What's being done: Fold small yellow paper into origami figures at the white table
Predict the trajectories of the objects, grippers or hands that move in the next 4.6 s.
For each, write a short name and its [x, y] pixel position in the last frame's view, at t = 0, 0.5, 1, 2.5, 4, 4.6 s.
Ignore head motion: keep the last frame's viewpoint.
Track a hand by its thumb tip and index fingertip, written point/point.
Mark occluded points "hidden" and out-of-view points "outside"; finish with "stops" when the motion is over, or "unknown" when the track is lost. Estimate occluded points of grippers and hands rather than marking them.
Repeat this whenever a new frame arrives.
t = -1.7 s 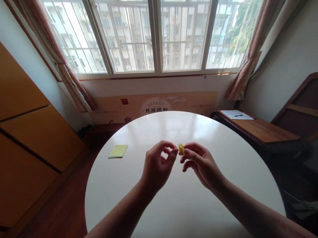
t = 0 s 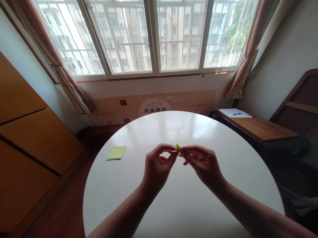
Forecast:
small yellow origami paper: [178, 148] [178, 150] [177, 150] [180, 150] stops
left hand: [177, 152]/[176, 151] [178, 153]/[173, 152] [177, 152]/[173, 152] [180, 154]/[180, 154] [181, 156]/[180, 158] [179, 155]/[179, 154]

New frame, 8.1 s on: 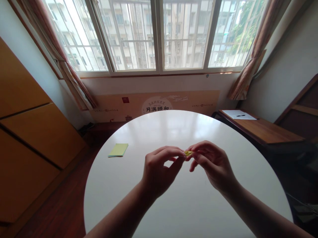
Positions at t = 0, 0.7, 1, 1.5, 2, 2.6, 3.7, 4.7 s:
left hand: [185, 157]/[187, 159] [186, 157]/[187, 156] [186, 158]/[188, 157] [184, 155]/[185, 153] [185, 155]/[183, 155] [182, 156]/[186, 155] [186, 155]/[184, 156] [184, 154]/[184, 153]
right hand: [193, 156]/[191, 153] [190, 156]/[187, 153] [190, 155]/[187, 153] [187, 157]/[185, 153] [187, 159]/[184, 155] [186, 159]/[185, 156] [188, 157]/[185, 155] [187, 156]/[187, 146]

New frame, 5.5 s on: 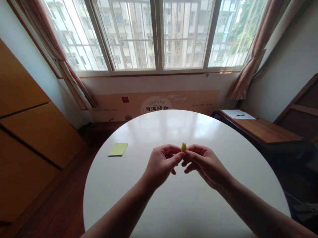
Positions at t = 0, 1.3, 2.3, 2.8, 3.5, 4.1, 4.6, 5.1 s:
right hand: [184, 152]/[183, 155] [186, 152]/[183, 150] [184, 151]/[179, 152] [184, 150]/[181, 151] [185, 155]/[183, 153] [186, 151]/[184, 152] [185, 153]/[191, 149] [184, 154]/[190, 150]

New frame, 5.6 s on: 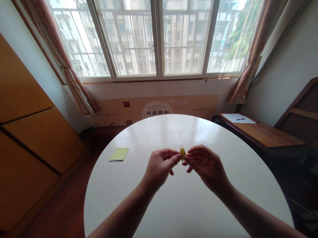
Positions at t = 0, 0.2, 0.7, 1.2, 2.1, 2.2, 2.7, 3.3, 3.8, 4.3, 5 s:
left hand: [184, 155]/[184, 156] [184, 155]/[184, 157] [185, 156]/[184, 159] [184, 158]/[182, 162] [183, 155]/[182, 158] [183, 155]/[183, 158] [183, 158]/[187, 159] [183, 157]/[182, 152] [181, 157]/[183, 157] [182, 156]/[185, 156] [183, 158]/[182, 163]
right hand: [185, 160]/[189, 155] [185, 159]/[186, 153] [185, 156]/[182, 159] [183, 158]/[180, 162] [185, 157]/[181, 160] [184, 158]/[181, 159] [183, 160]/[189, 161] [184, 157]/[181, 156] [183, 158]/[181, 158] [183, 157]/[181, 158] [184, 158]/[180, 155]

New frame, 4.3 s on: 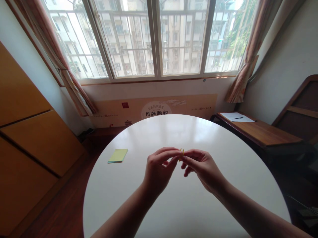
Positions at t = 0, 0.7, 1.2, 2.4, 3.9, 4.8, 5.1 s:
left hand: [180, 156]/[182, 156] [181, 158]/[180, 163] [180, 158]/[181, 162] [179, 157]/[180, 161] [182, 158]/[182, 162] [181, 160]/[180, 162] [180, 159]/[179, 162]
right hand: [181, 157]/[179, 158] [182, 158]/[178, 155] [181, 156]/[178, 159] [179, 157]/[177, 159] [182, 156]/[182, 160] [180, 161]/[182, 165] [180, 162]/[181, 166]

